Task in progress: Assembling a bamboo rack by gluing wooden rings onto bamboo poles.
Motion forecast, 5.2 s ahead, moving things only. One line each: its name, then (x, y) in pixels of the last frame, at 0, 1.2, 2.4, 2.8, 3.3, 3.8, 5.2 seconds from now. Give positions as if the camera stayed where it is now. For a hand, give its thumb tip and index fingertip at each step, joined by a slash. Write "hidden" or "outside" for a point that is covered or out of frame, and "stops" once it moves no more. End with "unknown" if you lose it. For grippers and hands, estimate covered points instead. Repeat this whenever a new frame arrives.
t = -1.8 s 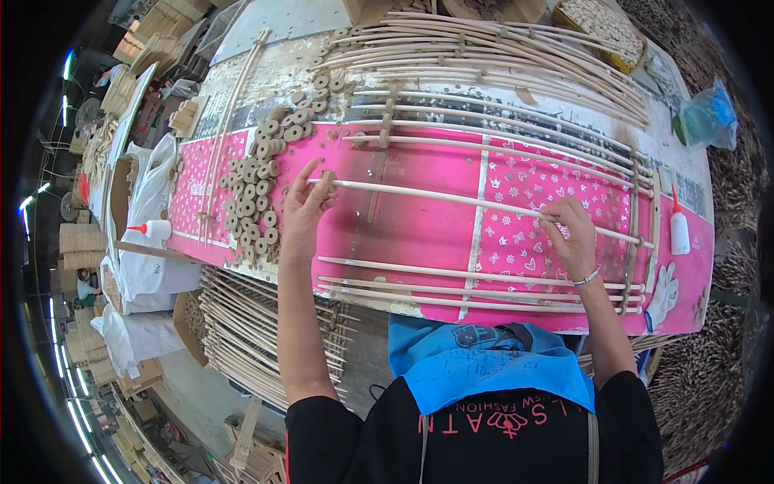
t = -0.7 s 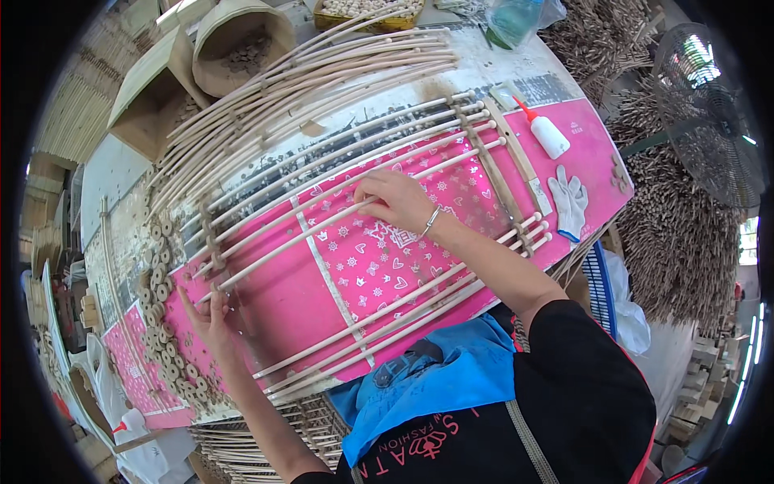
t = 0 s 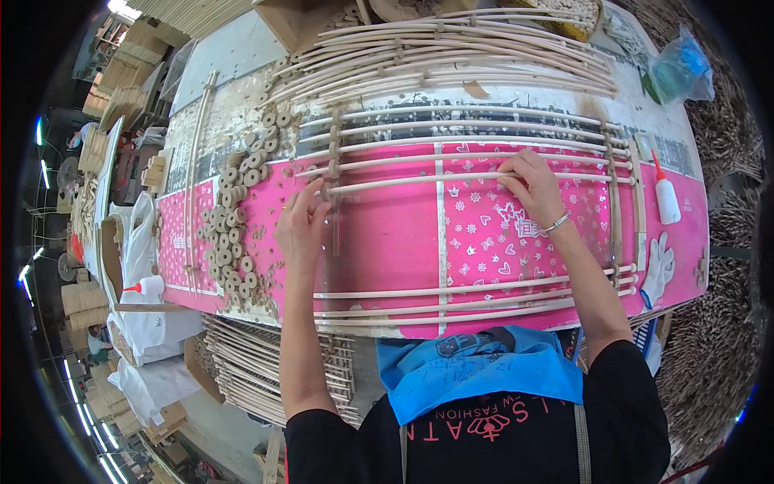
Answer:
bamboo pole with knob end: (478, 288) (472, 278) (459, 222) (462, 205) (468, 196) (461, 195) (465, 186)
bamboo pole with knob end: (478, 305) (478, 305) (478, 305) (478, 305) (478, 305) (478, 305) (460, 273)
brown wooden ring: hidden (250, 188) (295, 243) (310, 228) (332, 207) (325, 208) (336, 204)
left hand: (327, 206)/(316, 179) (261, 197)/(251, 186) (290, 246)/(299, 235) (307, 230)/(313, 224) (313, 222)/(304, 215) (323, 221)/(316, 197) (251, 258)/(237, 252)
right hand: (502, 179)/(506, 172) (513, 286)/(514, 273) (520, 234)/(520, 226) (515, 210)/(518, 203) (508, 202)/(513, 196) (493, 200)/(498, 194) (527, 281)/(529, 275)

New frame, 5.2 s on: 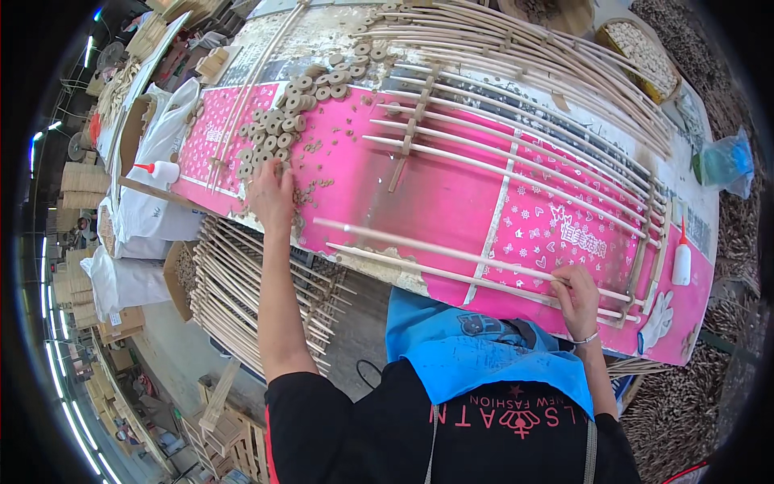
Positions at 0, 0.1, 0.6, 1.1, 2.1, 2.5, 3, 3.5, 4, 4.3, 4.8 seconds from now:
bamboo pole with knob end: (486, 260) (493, 243) (501, 217) (519, 210) (509, 203) stops
bamboo pole with knob end: (484, 283) (484, 283) (484, 283) (484, 283) (484, 283) (484, 283) (484, 283) (493, 275) (491, 252) (496, 241) (495, 233)
brown wooden ring: (281, 157) (281, 157) (328, 163) (375, 157) (391, 163) (395, 161) stops
brown wooden ring: hidden hidden hidden hidden hidden hidden hidden (283, 192) (296, 189) (318, 193) (314, 189)
left hand: (289, 171)/(276, 161) (288, 166)/(280, 157) (314, 161)/(326, 152) (360, 155)/(331, 136) (373, 168)/(360, 138) (386, 176)/(389, 151) (327, 160)/(318, 141) (288, 197)/(277, 185) (292, 191)/(297, 181) (306, 195)/(319, 187) (323, 193)/(317, 179)
right hand: (554, 284)/(557, 278) (560, 270)/(562, 264) (563, 245)/(564, 238) (563, 230)/(567, 224) (561, 219)/(565, 215) (559, 217)/(564, 213) (563, 242)/(569, 226) (534, 290)/(540, 280) (545, 269)/(547, 264) (550, 261)/(551, 255) (556, 258)/(558, 253)

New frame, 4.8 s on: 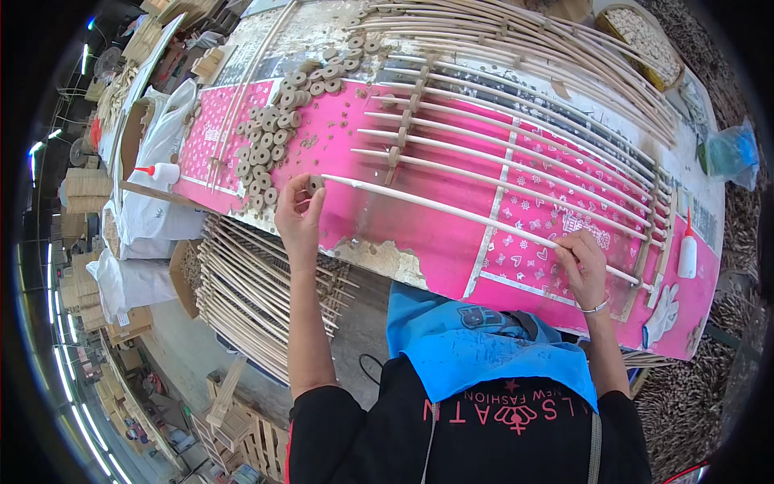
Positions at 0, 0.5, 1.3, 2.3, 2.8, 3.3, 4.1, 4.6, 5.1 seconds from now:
bamboo pole with knob end: (496, 224) (497, 226) (511, 211) (528, 212) (540, 211) (515, 197) stops
brown wooden ring: (313, 183) (335, 183) (383, 179) (369, 172) (402, 174) hidden hidden hidden hidden
pair of bamboo poles joined by rings: (532, 98) (532, 98) (532, 98) (532, 98) (532, 98) (532, 98) (532, 87) (181, 248) (240, 332)
left hand: (322, 187)/(315, 173) (340, 190)/(335, 169) (383, 191)/(383, 165) (369, 183)/(370, 161) (426, 191)/(430, 163) (536, 121)/(550, 111) (549, 103)/(555, 96) (210, 251)/(202, 242) (250, 313)/(247, 318)
right hand: (559, 250)/(560, 245) (552, 248)/(555, 241) (553, 230)/(560, 225) (541, 221)/(548, 215) (559, 240)/(564, 228) (543, 285)/(545, 277) (551, 283)/(550, 278) (561, 275)/(558, 270) (536, 259)/(530, 255)

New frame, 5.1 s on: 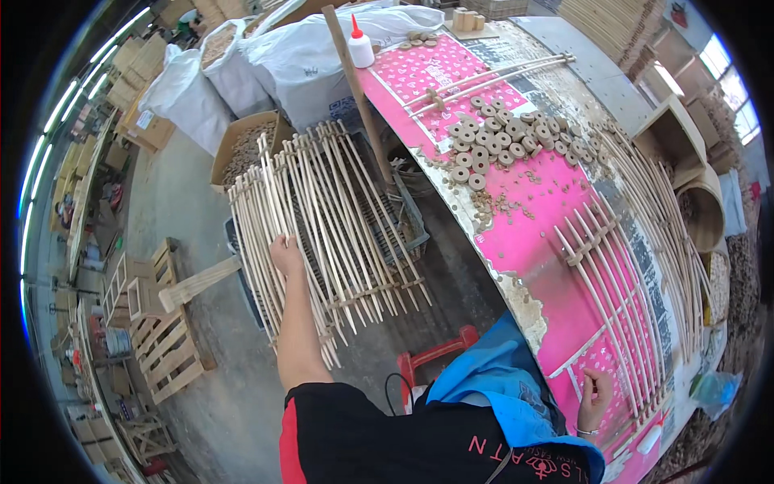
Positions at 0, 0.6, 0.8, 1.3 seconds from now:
pair of bamboo poles joined by rings: (288, 248) (342, 236) (342, 236) hidden
left hand: (291, 236)/(282, 236) (310, 223)/(300, 215) (322, 203)/(314, 194) (616, 281)/(629, 277)
right hand: (588, 379)/(586, 373) (582, 411)/(583, 406) (583, 409)/(583, 404) (576, 399)/(578, 396)

